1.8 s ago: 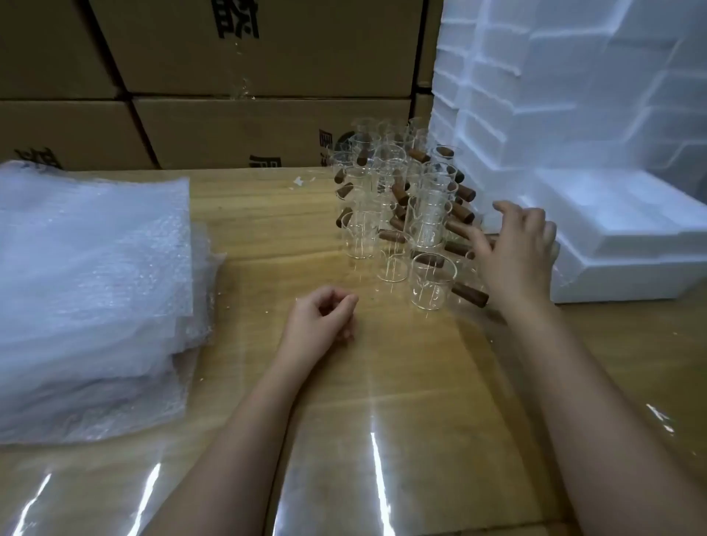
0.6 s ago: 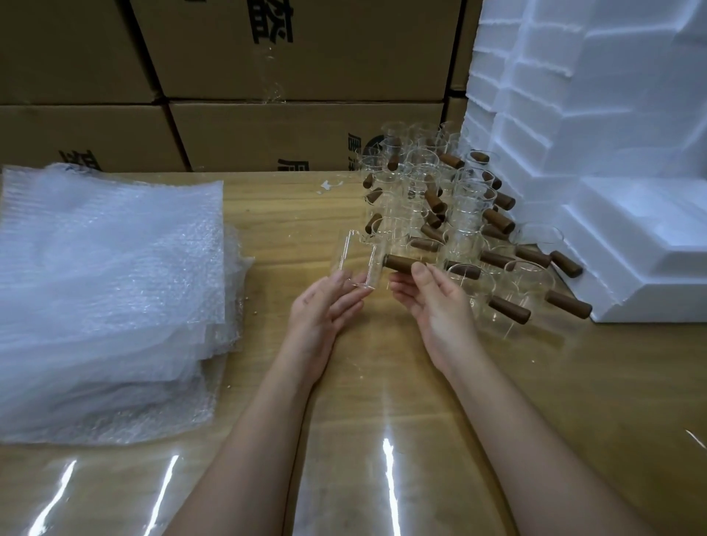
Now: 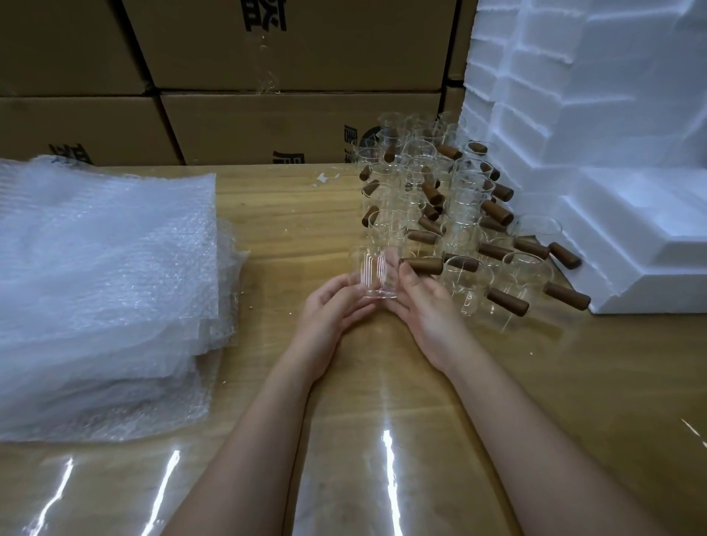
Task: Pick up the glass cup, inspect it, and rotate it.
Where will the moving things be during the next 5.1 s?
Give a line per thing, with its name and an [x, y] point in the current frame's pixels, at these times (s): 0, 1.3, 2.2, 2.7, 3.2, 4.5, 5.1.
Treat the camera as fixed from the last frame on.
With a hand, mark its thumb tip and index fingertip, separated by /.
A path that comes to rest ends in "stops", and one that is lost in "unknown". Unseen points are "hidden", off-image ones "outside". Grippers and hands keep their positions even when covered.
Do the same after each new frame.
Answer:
glass cup with wooden handle: [378, 272] [372, 258] [372, 263] [361, 279] [363, 295] [365, 287] [352, 286]
left hand: [371, 290]/[372, 277] [345, 263]/[376, 271] [355, 273]/[357, 275] [374, 281]/[364, 269] [335, 261]/[369, 282] [393, 307]/[364, 257] [378, 299]/[349, 259]
right hand: [401, 267]/[380, 258] [389, 267]/[368, 263] [395, 267]/[391, 260] [366, 286]/[384, 258] [355, 297]/[360, 252] [368, 306]/[384, 251] [374, 291]/[364, 263]

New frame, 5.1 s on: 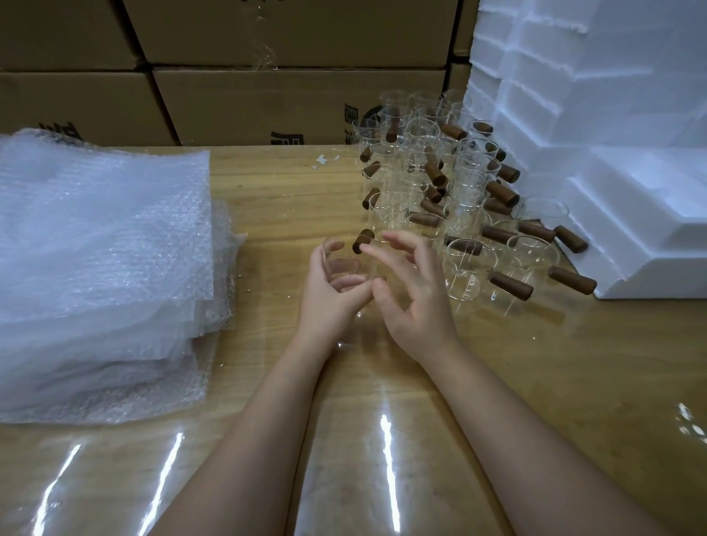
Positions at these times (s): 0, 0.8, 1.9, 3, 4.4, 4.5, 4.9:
glass cup with wooden handle: [351, 269] [363, 270] [354, 252] [373, 288] [331, 272] [332, 273] [360, 275]
left hand: [379, 282]/[349, 241] [388, 289]/[366, 247] [380, 276]/[357, 246] [357, 262]/[372, 258] [307, 250]/[323, 237] [304, 252]/[318, 238] [328, 267]/[343, 244]
right hand: [375, 274]/[364, 244] [363, 269]/[372, 227] [349, 289]/[335, 257] [395, 249]/[390, 300] [345, 291]/[345, 291] [348, 289]/[350, 283] [392, 276]/[383, 260]

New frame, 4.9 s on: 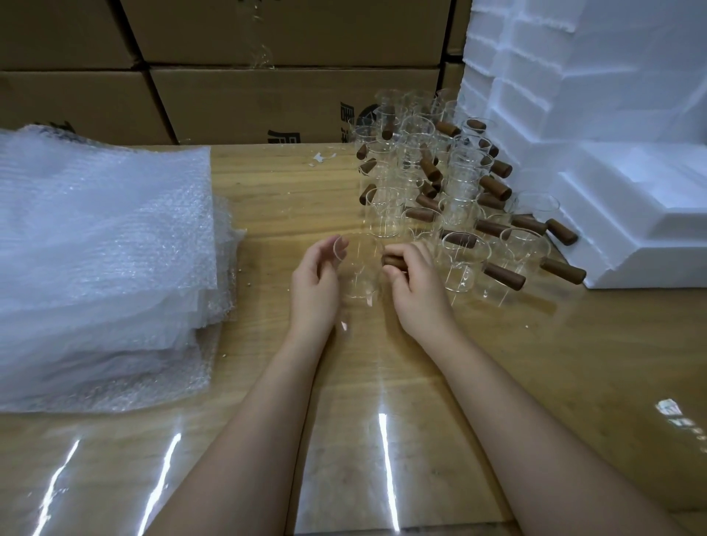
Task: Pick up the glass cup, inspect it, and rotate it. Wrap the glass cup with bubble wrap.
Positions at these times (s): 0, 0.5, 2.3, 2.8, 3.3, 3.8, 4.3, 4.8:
bubble wrap pouch: [139, 218] [139, 218] hidden hidden [364, 241] [451, 180] [375, 128] [366, 168]
left hand: [327, 261]/[341, 238] [351, 282]/[352, 243] unknown
right hand: [389, 268]/[380, 253] [396, 263]/[385, 248] [392, 207]/[389, 178] [412, 174]/[429, 157] [413, 210]/[413, 209] [435, 147]/[457, 151] [351, 212]/[359, 201] [429, 155]/[427, 170]

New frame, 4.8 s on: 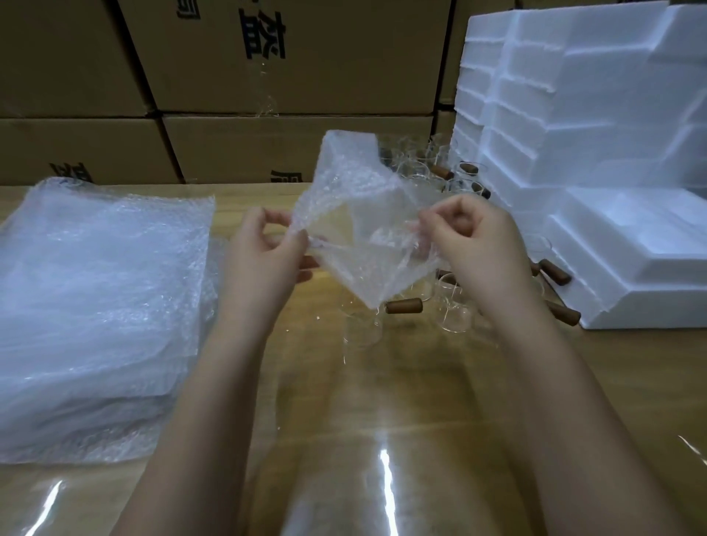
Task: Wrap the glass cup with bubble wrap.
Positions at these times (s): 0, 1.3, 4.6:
glass cup with wooden handle: [362, 319] [366, 323] [345, 314]
bubble wrap pouch: [362, 219] [332, 300] [378, 311]
left hand: [299, 224]/[297, 222] [299, 212]/[296, 222] [306, 264]/[345, 264]
right hand: [422, 207]/[421, 221] [406, 312]/[418, 332] [369, 316]/[361, 306]

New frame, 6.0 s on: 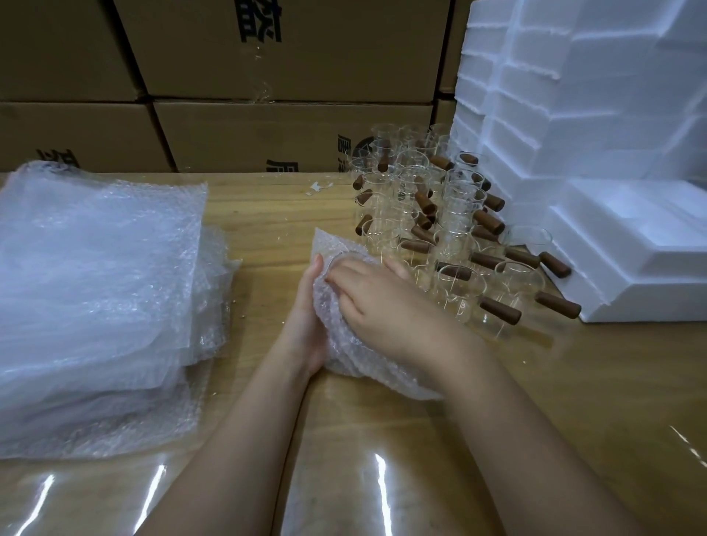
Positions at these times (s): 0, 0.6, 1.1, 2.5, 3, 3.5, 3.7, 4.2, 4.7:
glass cup with wooden handle: [340, 301] [344, 294] [361, 292] [361, 298] [356, 295] [372, 296] [382, 290] [371, 293] [359, 293]
bubble wrap pouch: [359, 326] [359, 307] [374, 300] [394, 326] [368, 323] [378, 313] [387, 307] [379, 304] [366, 305]
left hand: [323, 252]/[368, 266] [332, 266]/[341, 269] [366, 288]/[349, 244] [354, 283]/[357, 266] [350, 279]/[354, 264] [387, 302]/[372, 260] [382, 302]/[375, 250] [375, 294]/[372, 261] [354, 295]/[358, 267]
right hand: [339, 284]/[322, 285] [352, 280]/[336, 285] [379, 284]/[370, 240] [409, 296]/[384, 257] [350, 285]/[351, 248] [403, 275]/[392, 250] [403, 269]/[404, 254] [391, 281]/[379, 252] [360, 286]/[364, 252]

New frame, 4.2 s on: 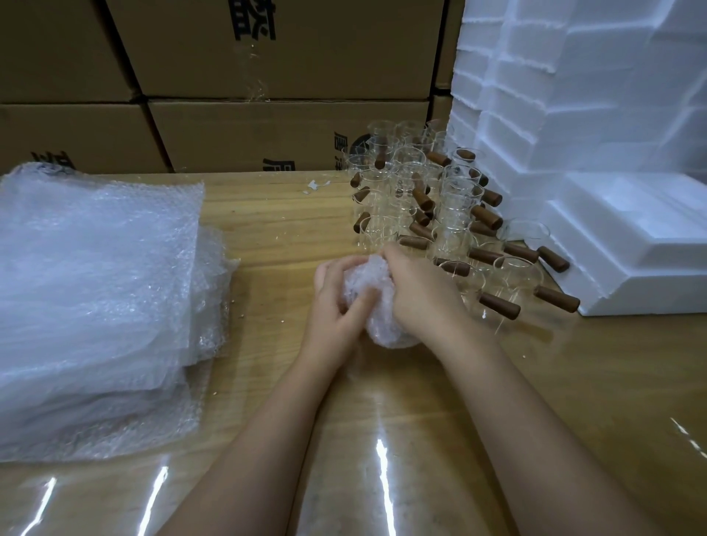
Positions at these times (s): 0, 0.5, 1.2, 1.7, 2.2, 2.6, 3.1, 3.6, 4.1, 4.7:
glass cup with wooden handle: [370, 290] [358, 291] [353, 280] [359, 287] [356, 286] [362, 283] [355, 286] [363, 283] [351, 286] [350, 289]
bubble wrap pouch: [378, 301] [365, 302] [357, 287] [359, 288] [356, 286] [362, 282] [355, 284] [363, 283] [349, 285] [348, 288]
left hand: [374, 291]/[370, 258] [353, 293]/[356, 264] [363, 289]/[346, 253] [365, 284]/[342, 273] [348, 301]/[351, 262] [360, 294]/[349, 253] [334, 290]/[334, 256] [396, 306]/[357, 252] [378, 311]/[342, 258] [378, 301]/[347, 263]
right hand: [389, 278]/[378, 249] [359, 283]/[362, 249] [357, 278]/[363, 239] [370, 283]/[357, 242] [353, 290]/[376, 249] [367, 281]/[389, 259] [356, 279]/[365, 248] [367, 259]/[372, 247] [333, 297]/[351, 306] [353, 280]/[367, 303]

